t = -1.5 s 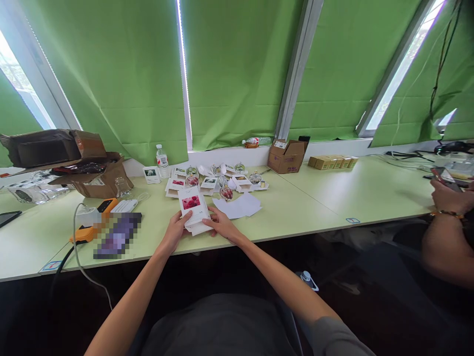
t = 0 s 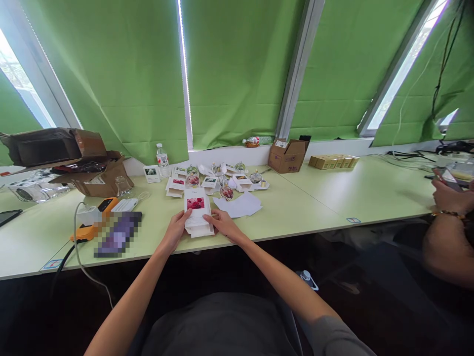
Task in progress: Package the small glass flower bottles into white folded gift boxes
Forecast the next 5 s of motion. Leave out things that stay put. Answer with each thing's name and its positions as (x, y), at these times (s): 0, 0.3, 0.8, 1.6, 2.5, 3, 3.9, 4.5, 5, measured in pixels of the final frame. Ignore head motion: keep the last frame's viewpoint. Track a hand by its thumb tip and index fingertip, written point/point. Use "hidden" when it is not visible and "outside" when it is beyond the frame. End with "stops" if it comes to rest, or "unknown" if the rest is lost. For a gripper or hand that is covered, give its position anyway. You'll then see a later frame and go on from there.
left hand: (194, 211)/(198, 210) (192, 209)/(198, 211) (190, 208)/(198, 211) (190, 209)/(198, 210) (190, 209)/(198, 210) (188, 208)/(197, 209) stops
right hand: (205, 216)/(203, 217) (204, 217)/(204, 218) (206, 213)/(203, 218) (204, 215)/(205, 221) (204, 215)/(205, 222) (206, 213)/(205, 225) (205, 216)/(207, 228) (203, 220)/(199, 205) (198, 233)/(193, 211)

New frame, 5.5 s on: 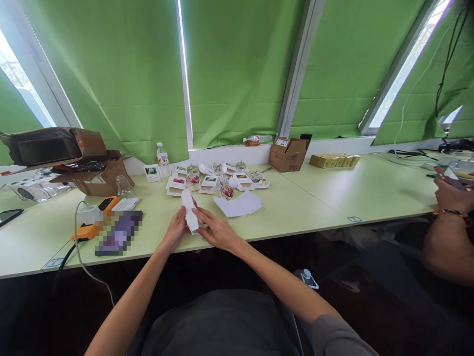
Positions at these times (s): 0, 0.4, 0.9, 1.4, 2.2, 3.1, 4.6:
right hand: (198, 231)/(193, 210) (201, 228)/(193, 211) (203, 226)/(197, 208) (207, 220)/(205, 202) (208, 212)/(207, 205) (207, 212)/(205, 207) (206, 215)/(210, 199)

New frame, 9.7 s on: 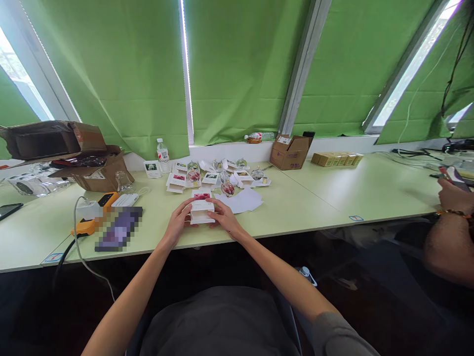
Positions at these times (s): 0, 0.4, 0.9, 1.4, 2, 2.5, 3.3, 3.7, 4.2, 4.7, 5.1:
left hand: (193, 205)/(197, 199) (197, 209)/(198, 197) (200, 212)/(199, 197) (199, 209)/(199, 197) (198, 209)/(198, 198) (198, 209)/(197, 199) (199, 209)/(197, 200) (198, 210)/(197, 199) (202, 214)/(199, 197) stops

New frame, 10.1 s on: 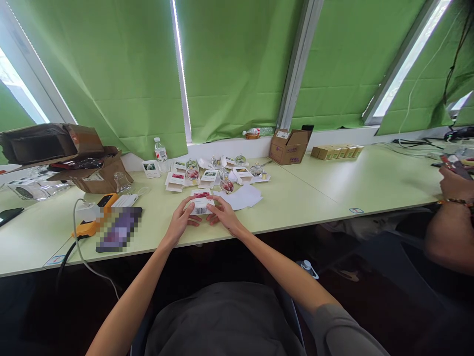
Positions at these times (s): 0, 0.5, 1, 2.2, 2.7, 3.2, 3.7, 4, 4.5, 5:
left hand: (195, 204)/(197, 197) (195, 205)/(193, 194) (196, 205)/(193, 196) (196, 205)/(196, 197) (196, 206)/(196, 198) (194, 207)/(192, 198) (200, 214)/(200, 201) stops
right hand: (209, 206)/(207, 199) (209, 206)/(207, 195) (208, 207)/(208, 193) (207, 209)/(205, 197) (206, 209)/(204, 199) (200, 207)/(199, 199) (209, 210)/(206, 201) (212, 213)/(208, 203) stops

